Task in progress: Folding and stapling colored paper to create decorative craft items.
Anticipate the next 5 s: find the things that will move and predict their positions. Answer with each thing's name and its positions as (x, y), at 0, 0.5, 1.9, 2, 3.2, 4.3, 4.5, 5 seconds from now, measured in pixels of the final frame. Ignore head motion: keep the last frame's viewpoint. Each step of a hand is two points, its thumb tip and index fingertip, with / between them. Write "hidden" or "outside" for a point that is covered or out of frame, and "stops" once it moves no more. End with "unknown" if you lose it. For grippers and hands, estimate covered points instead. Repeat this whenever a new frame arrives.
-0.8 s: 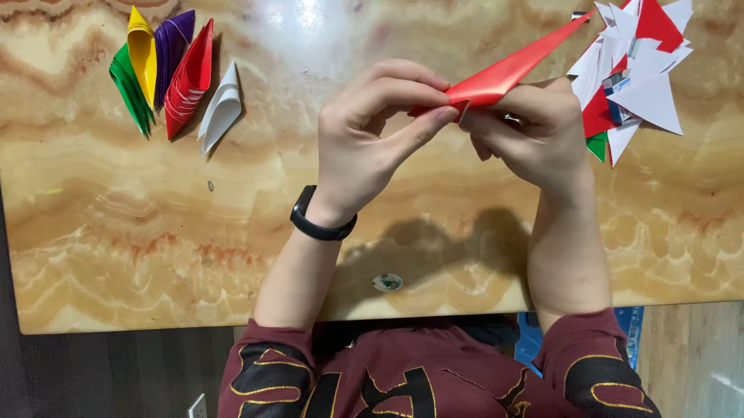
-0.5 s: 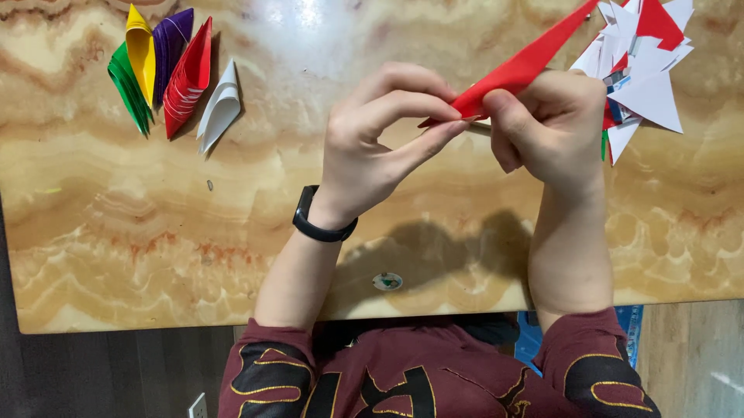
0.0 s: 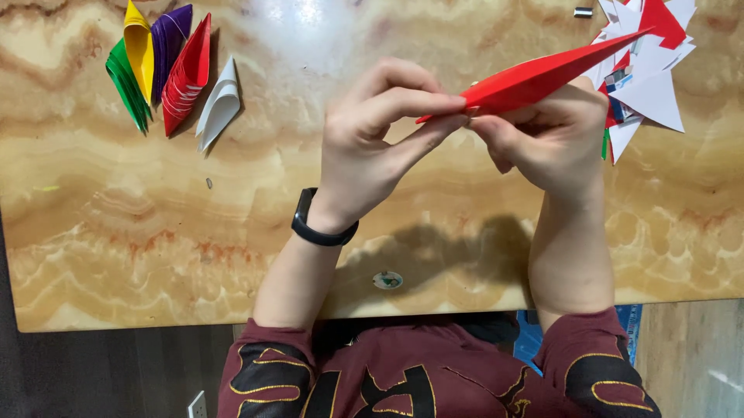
red folded paper cone: (529, 81) (544, 69) (523, 73) (521, 72) (531, 70) (538, 71) (534, 70) (507, 63)
small cream stapler: (485, 124) (487, 124) (481, 122) (479, 120) (481, 125) (476, 117) (471, 116) (497, 114)
left hand: (458, 125)/(458, 106) (469, 127)/(469, 98) (461, 120)/(466, 99) (460, 121)/(461, 99) (460, 119)/(465, 106) (462, 109)/(459, 88) (455, 106)/(453, 85) (441, 94)/(440, 84)
right hand: (481, 118)/(483, 113) (520, 91)/(511, 107) (539, 88)/(493, 111) (515, 92)/(488, 102) (496, 117)/(494, 105) (499, 93)/(494, 99) (484, 100)/(487, 94) (465, 120)/(478, 84)

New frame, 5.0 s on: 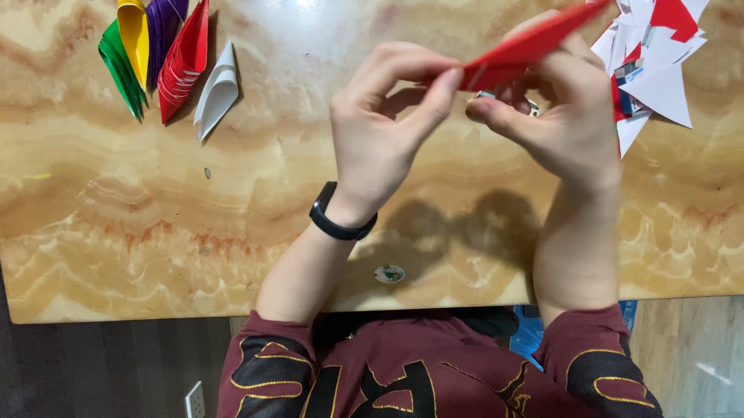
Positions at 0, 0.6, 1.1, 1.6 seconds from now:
red folded paper cone: (523, 49) (438, 18) (536, 53) (546, 79)
small cream stapler: (507, 103) (479, 78) (499, 101) (506, 107)
left hand: (452, 81)/(451, 71) (397, 41)/(401, 28) (455, 81)/(456, 66) (455, 98)/(459, 86)
right hand: (473, 109)/(487, 71) (465, 108)/(477, 71) (471, 135)/(483, 69) (472, 125)/(491, 83)

